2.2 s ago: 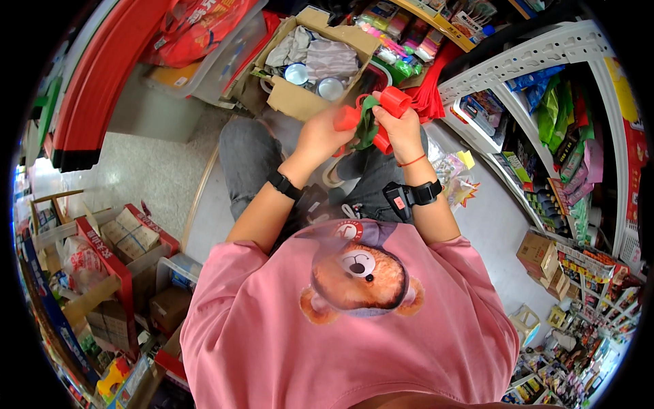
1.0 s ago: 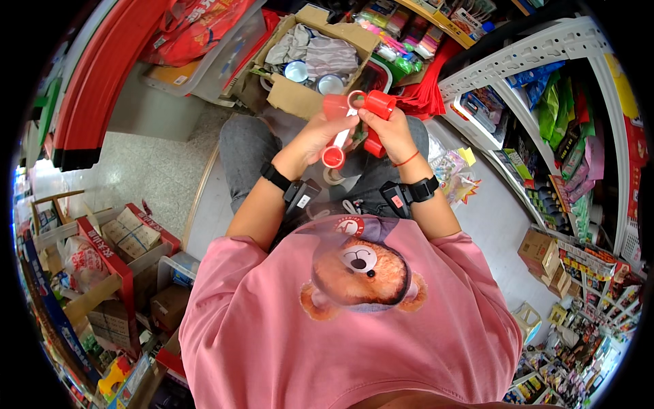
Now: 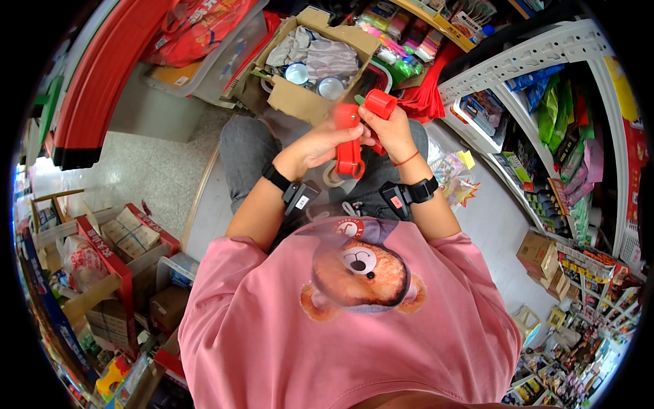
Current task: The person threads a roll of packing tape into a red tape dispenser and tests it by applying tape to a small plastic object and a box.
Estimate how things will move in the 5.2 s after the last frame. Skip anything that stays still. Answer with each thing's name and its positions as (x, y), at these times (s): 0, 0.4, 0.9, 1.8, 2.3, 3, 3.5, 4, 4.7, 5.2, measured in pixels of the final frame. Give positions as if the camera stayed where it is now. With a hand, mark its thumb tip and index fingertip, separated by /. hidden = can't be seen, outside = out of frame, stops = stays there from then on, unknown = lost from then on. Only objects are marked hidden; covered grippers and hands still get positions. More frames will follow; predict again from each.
stack of red plastic double-ring handles: (348, 141) (344, 148) (348, 149) (341, 124) (343, 122) (340, 119) (318, 108) (343, 132) (348, 142) (351, 151)
green cloth: (361, 101) (358, 102) (358, 105) (359, 110) (360, 114) (358, 121) (348, 137) (370, 123) (369, 99) (349, 116)
left hand: (360, 126)/(366, 128) (362, 142)/(366, 145) (368, 150)/(370, 149) (363, 124)/(363, 119) (360, 125)/(355, 122) (353, 120)/(347, 116) (336, 104)/(333, 100) (365, 133)/(363, 128) (364, 138)/(367, 143) (372, 150)/(374, 148)
right hand: (362, 109)/(364, 112) (361, 114)/(359, 113) (364, 119)/(363, 118) (370, 113)/(365, 98) (377, 104)/(372, 94) (370, 111)/(364, 97) (366, 117)/(362, 111) (371, 105)/(375, 105) (373, 110)/(373, 104) (371, 118)/(364, 112)

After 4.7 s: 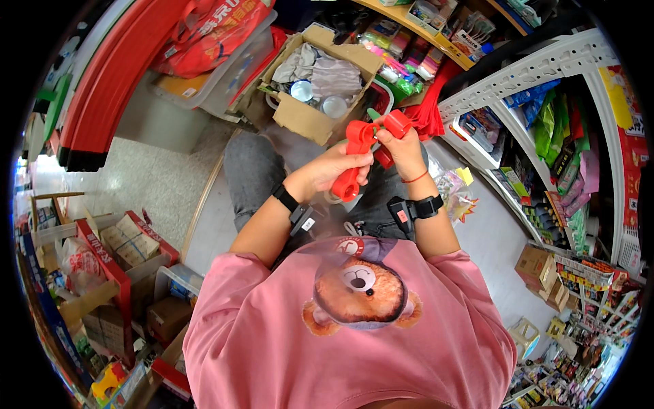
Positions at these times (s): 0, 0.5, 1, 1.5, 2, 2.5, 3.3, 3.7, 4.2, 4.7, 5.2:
stack of red plastic double-ring handles: (353, 160) (356, 169) (339, 141) (345, 145) (346, 142) (341, 146) (319, 124) (339, 148) (351, 158) stops
stack of red plastic double-ring handles: (391, 138) (387, 147) (384, 145) (378, 147) (379, 145) (390, 139) (380, 150) (399, 137) (389, 137) (387, 138) (385, 144)
green cloth: (374, 119) (354, 135) (363, 140) (365, 132) (369, 128) (372, 125) (342, 159) (374, 140) (373, 147) (373, 119) (370, 123)
left hand: (369, 157)/(371, 161) (376, 168)/(378, 166) (360, 141)/(357, 138) (368, 148)/(370, 133) (366, 148)/(366, 141) (364, 151)/(363, 145) (332, 112)/(338, 109) (358, 144)/(362, 144) (367, 152)/(370, 151) (362, 158)/(366, 162) (371, 166)/(371, 161)
right hand: (378, 130)/(378, 123) (375, 137)/(369, 131) (384, 124)/(375, 117) (377, 133)/(364, 119) (374, 133)/(369, 118) (383, 127)/(380, 113) (366, 140)/(357, 131) (388, 120)/(384, 115) (371, 125)/(376, 124) (370, 129)/(372, 128) (375, 131)/(368, 129)

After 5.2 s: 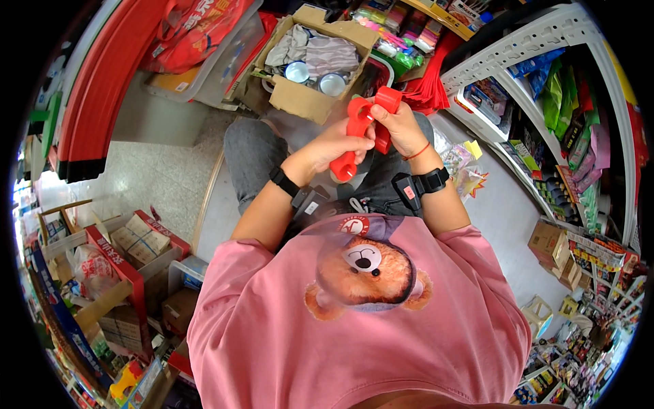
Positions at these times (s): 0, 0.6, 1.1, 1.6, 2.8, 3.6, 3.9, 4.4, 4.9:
stack of red plastic double-ring handles: (352, 139) (341, 122) (341, 120) (340, 121) (330, 112) (317, 103) (317, 104) (339, 125) (344, 130)
stack of red plastic double-ring handles: (385, 119) (379, 121) (381, 123) (383, 122) (388, 116) (384, 124) (376, 131) (402, 117) (384, 117)
green cloth: (367, 99) (363, 104) (363, 105) (365, 105) (361, 102) (346, 135) (347, 147) (383, 105) (367, 137)
left hand: (372, 142)/(371, 137) (363, 122)/(362, 114) (363, 118)/(361, 116) (362, 124)/(362, 117) (348, 110)/(350, 103) (335, 95)/(331, 91) (332, 94)/(333, 88) (359, 122)/(359, 119) (365, 120)/(367, 117)
right hand: (373, 106)/(367, 104) (376, 104)/(361, 93) (376, 110)/(365, 93) (377, 112)/(364, 92) (378, 104)/(371, 83) (366, 111)/(364, 109) (353, 125)/(353, 123) (398, 102)/(393, 92) (368, 105)/(369, 103)

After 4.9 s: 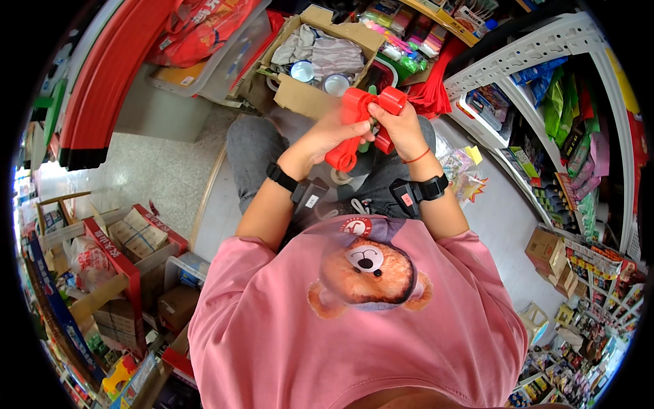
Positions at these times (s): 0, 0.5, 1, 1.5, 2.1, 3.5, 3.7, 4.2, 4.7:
green cloth: (371, 138) (375, 117) (372, 111) (370, 105) (373, 113) (374, 112) (375, 119) hidden hidden
left hand: (370, 121)/(371, 118) (369, 124)/(366, 123) (373, 122)/(370, 111) (372, 123)/(373, 112) (363, 120)/(363, 107) (360, 125)/(369, 115) (363, 130)/(373, 123) (369, 129)/(377, 124) (367, 134)/(378, 124)
right hand: (373, 106)/(373, 105) (378, 101)/(380, 99) (377, 107)/(377, 93) (378, 110)/(374, 93) (389, 101)/(390, 92) (380, 97)/(380, 94) (376, 101)/(376, 100) (369, 102)/(372, 102) (370, 103)/(371, 101)

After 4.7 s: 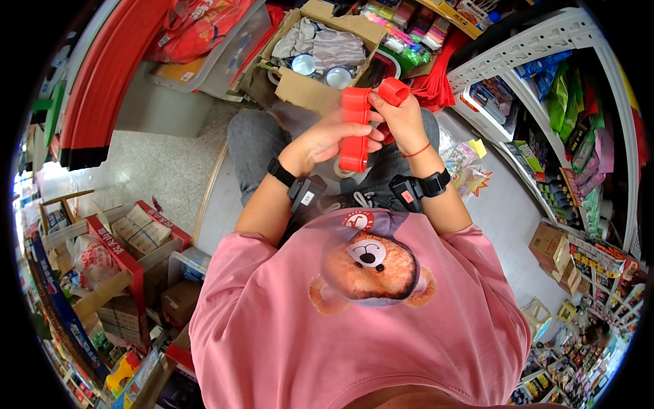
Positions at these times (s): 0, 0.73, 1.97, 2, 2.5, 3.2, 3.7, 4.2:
stack of red plastic double-ring handles: (355, 130) (355, 135) (354, 116) (354, 116) (338, 102) (341, 106) (351, 119) (334, 104)
stack of red plastic double-ring handles: (391, 107) (392, 121) (388, 116) (388, 116) (398, 113) (391, 115) (399, 104) (397, 110)
green cloth: hidden (380, 129) hidden hidden (373, 95) (366, 117) (377, 112) (373, 119)
left hand: (369, 127)/(380, 116) (373, 139)/(374, 136) (373, 117)/(372, 112) (373, 116)/(372, 111) (355, 103)/(354, 99) (356, 102)/(356, 99) (366, 125)/(367, 107) (350, 103)/(349, 94)
right hand: (372, 96)/(373, 93) (378, 111)/(367, 104) (381, 105)/(374, 83) (380, 105)/(373, 84) (391, 98)/(381, 81) (374, 103)/(373, 98) (386, 97)/(387, 86) (381, 105)/(381, 96)

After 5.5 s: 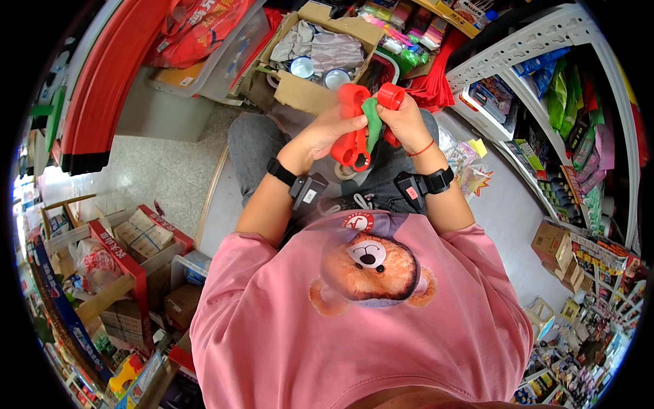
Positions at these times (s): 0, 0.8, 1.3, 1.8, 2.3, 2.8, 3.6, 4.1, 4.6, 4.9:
stack of red plastic double-ring handles: (349, 125) (346, 114) (346, 114) (351, 117) (343, 118) (342, 116) (335, 122) (346, 145) (374, 132) (345, 116)
stack of red plastic double-ring handles: (391, 112) (389, 115) (388, 117) (382, 121) (400, 114) (389, 109) (392, 112) (381, 114) (404, 116) (399, 114)
green cloth: (372, 122) (369, 103) (368, 108) (373, 105) (378, 102) (367, 116) (368, 123) (364, 135) (390, 120) (375, 108)
left hand: (365, 118)/(370, 111) (367, 115)/(363, 106) (367, 114)/(366, 103) (374, 121)/(372, 112) (364, 116)/(363, 110) (361, 112)/(359, 107) (352, 118)/(355, 112) (362, 131)/(365, 130) (392, 130)/(390, 123) (366, 112)/(362, 106)
right hand: (375, 105)/(372, 98) (377, 100)/(377, 94) (380, 102)/(376, 94) (377, 103)/(372, 93) (393, 95)/(390, 90) (369, 101)/(367, 93) (370, 102)/(369, 98) (361, 102)/(360, 100) (388, 102)/(387, 101) (389, 95)/(381, 83)

